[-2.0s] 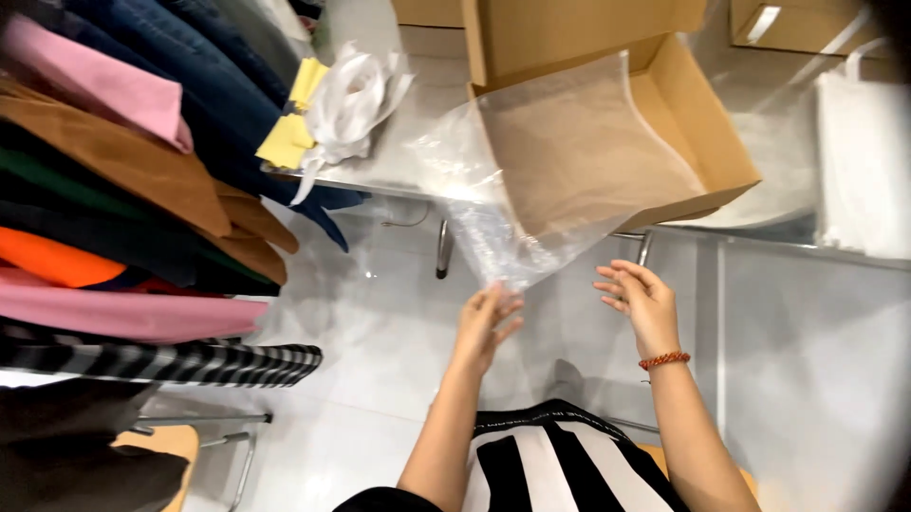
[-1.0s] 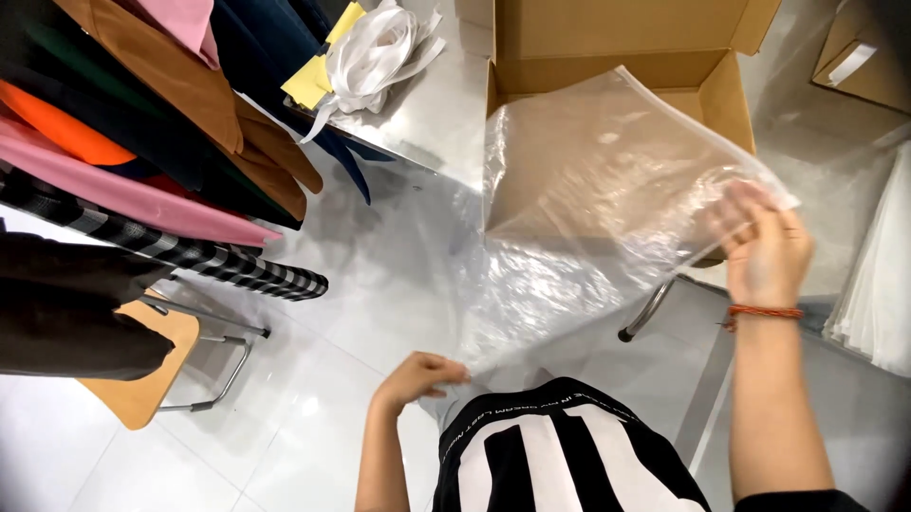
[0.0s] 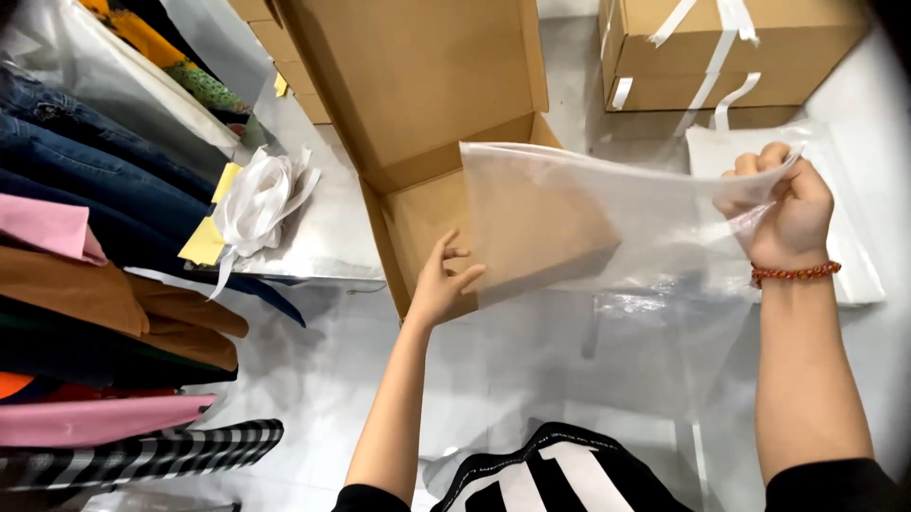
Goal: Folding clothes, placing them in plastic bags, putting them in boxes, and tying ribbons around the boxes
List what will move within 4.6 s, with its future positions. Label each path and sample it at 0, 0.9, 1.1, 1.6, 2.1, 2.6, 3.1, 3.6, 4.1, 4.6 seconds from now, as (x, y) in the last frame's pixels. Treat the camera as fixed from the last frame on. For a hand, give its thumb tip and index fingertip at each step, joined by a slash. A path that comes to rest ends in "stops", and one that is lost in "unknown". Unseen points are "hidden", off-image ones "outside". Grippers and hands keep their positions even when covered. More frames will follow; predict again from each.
clear plastic zip bag: (619, 220) (468, 343) (481, 352) (483, 321) (488, 253) (482, 279) (405, 343) (358, 453) (458, 347) (511, 313)
left hand: (483, 267)/(457, 230) (468, 285)/(462, 289) (467, 296)/(461, 306) (320, 377)/(323, 381) (387, 344)/(371, 331) (404, 344)/(404, 338) (305, 407)/(311, 397) outside (330, 400)/(290, 361) (385, 299)/(387, 314)
right hand: (769, 172)/(774, 189) (480, 277)/(474, 283) (486, 275)/(481, 284) (570, 187)/(565, 201) (561, 149)/(559, 139) (594, 285)/(598, 279) (515, 339)/(507, 330) (416, 330)/(422, 326) (536, 274)/(526, 223) (584, 247)/(585, 228)

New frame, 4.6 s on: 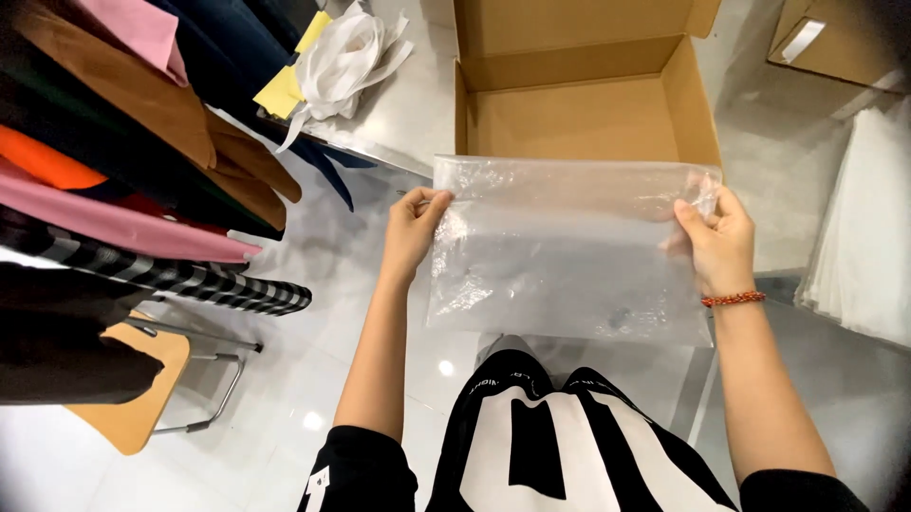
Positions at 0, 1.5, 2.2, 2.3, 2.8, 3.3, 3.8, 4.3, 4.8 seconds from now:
clear plastic zip bag: (572, 249) (587, 223) outside outside outside outside outside stops
left hand: (447, 194)/(445, 210) (478, 176)/(466, 140) (841, 189)/(793, 183) (848, 216)/(796, 209) (861, 200)/(830, 174) (848, 211)/(826, 170) outside outside outside
right hand: (678, 204)/(687, 183) (686, 306)/(683, 297) (858, 332)/(859, 334) (857, 320)/(863, 326) (849, 326)/(824, 329) (881, 312)/(836, 337) outside outside outside

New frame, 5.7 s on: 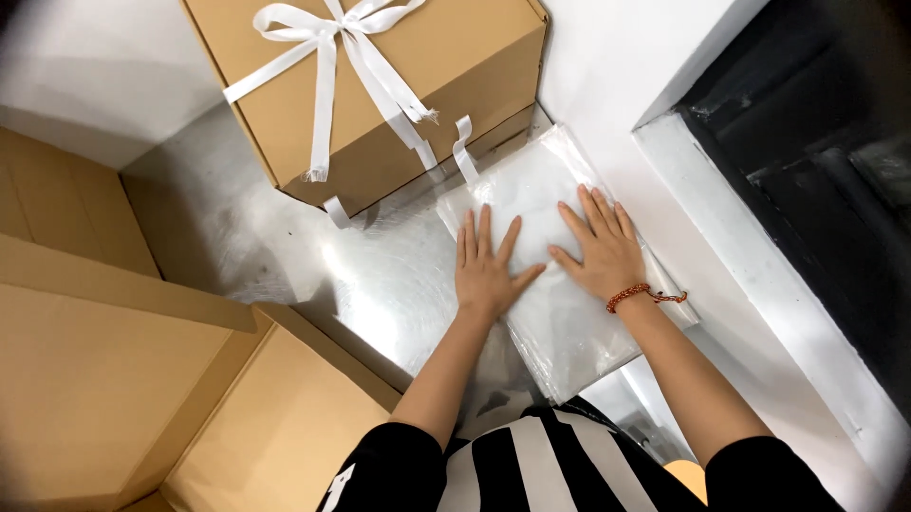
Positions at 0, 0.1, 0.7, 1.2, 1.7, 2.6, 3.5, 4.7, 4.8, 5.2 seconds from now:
plain cardboard mailer box: (235, 420) (235, 420) (235, 420) (235, 420) (235, 420) (255, 418) (290, 432) (287, 407) (286, 411) (251, 474)
left hand: (547, 266)/(519, 219) (548, 267)/(517, 218) (558, 275)/(545, 241) (560, 333)/(537, 287) (309, 472)/(281, 462) outside outside outside outside outside
right hand: (548, 247)/(560, 206) (553, 255)/(562, 211) (604, 322)/(613, 276) (603, 318)/(611, 271) (502, 325)/(506, 277) (145, 421)/(143, 351) outside (374, 419)/(372, 394) (371, 431)/(364, 392) outside/(273, 498)

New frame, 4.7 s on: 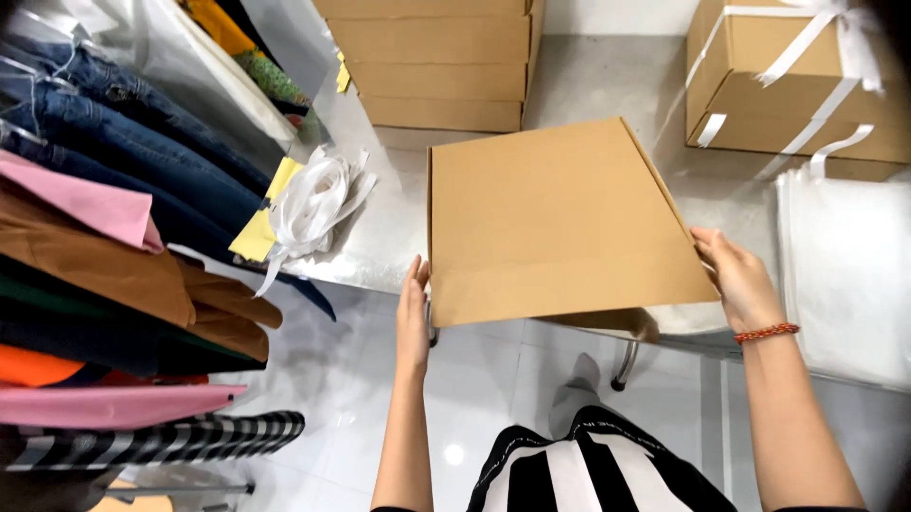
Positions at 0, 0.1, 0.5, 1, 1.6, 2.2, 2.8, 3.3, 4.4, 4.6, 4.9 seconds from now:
plain cardboard mailer box: (555, 228) (573, 222) (605, 206) (615, 210) (613, 217) (622, 217) (625, 222) (617, 235) (493, 6) outside outside
left hand: (412, 282)/(416, 259) (402, 268)/(415, 240) (385, 215)/(395, 158) (452, 206)/(438, 170) (453, 208)/(439, 164) (476, 203)/(435, 159) (450, 218)/(454, 167) (453, 209)/(446, 179) (306, 94)/(281, 37) (286, 46)/outside (367, 24)/outside
right hand: (715, 232)/(691, 233) (763, 213)/(718, 213) outside/(831, 135) (790, 197)/(816, 163) (793, 204)/(823, 170) (801, 204)/(835, 148) (895, 206)/(843, 171) (840, 218)/(807, 192) (588, 65)/outside (538, 4)/outside outside

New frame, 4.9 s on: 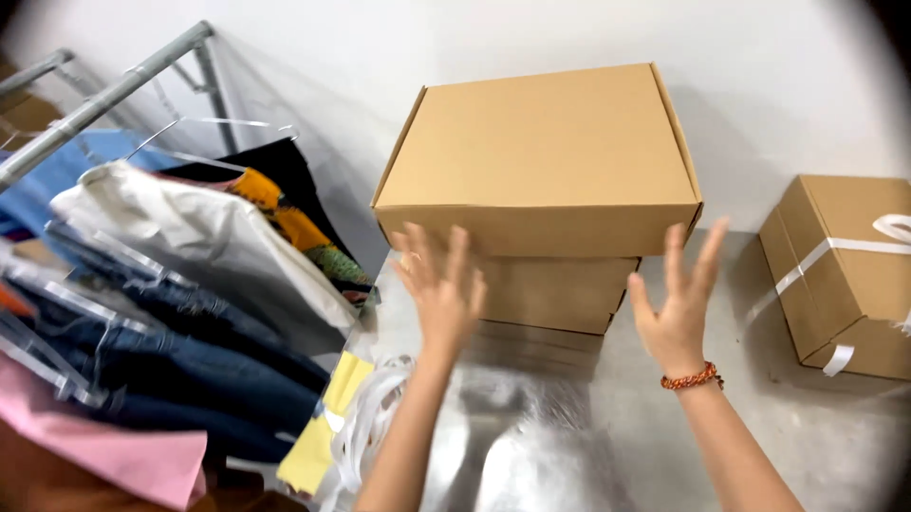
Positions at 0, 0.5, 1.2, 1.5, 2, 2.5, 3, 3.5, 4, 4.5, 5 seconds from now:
cardboard box tied with white ribbon: (854, 256) (854, 256) (854, 256) (854, 256) (854, 256) outside (908, 323) (767, 411) (721, 474) (714, 472) (714, 472)
small yellow paper note: outside outside outside outside outside outside outside outside outside (705, 401) (741, 437)
left hand: (475, 275)/(463, 229) (499, 251)/(497, 216) (539, 370)/(526, 335) (666, 414)/(649, 392) (829, 328)/(806, 344) outside/(841, 335) (844, 356)/(785, 373) (640, 487)/(650, 487) outside outside (760, 488)/(741, 456)
right hand: (634, 272)/(676, 221) (599, 258)/(623, 209) (647, 429)/(669, 384) (772, 489)/(797, 470) outside/(910, 502) outside/(909, 487) outside outside outside (750, 459)/(737, 424) (830, 483)/(814, 463)

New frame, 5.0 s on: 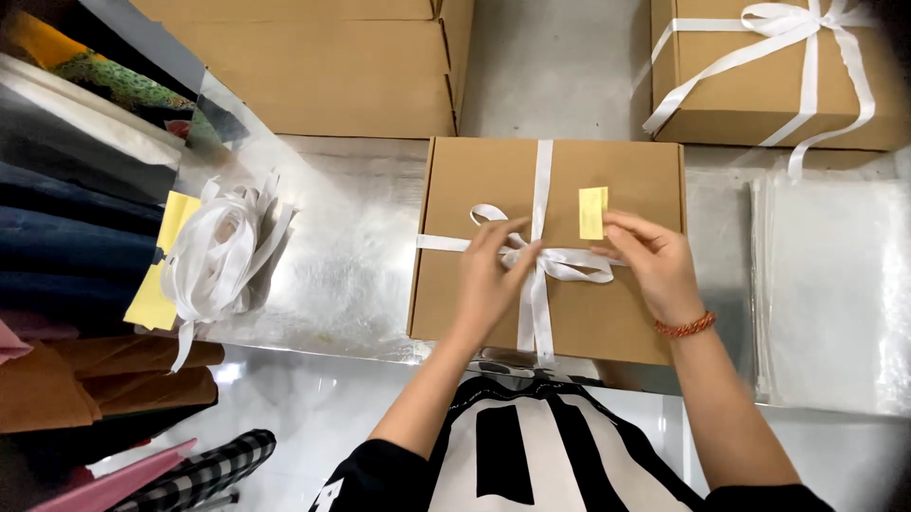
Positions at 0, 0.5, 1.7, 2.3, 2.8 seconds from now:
small yellow paper note: (592, 213) (564, 232) (380, 236) (320, 177) (290, 66)
left hand: (540, 246)/(529, 220) (560, 225)/(559, 208) (293, 228)/(293, 221) (220, 172)/(218, 158) (241, 61)/(230, 53)
right hand: (609, 232)/(603, 217) (613, 244)/(597, 225) (304, 245)/(310, 227) (216, 182)/(201, 177) (274, 183)/(271, 176)

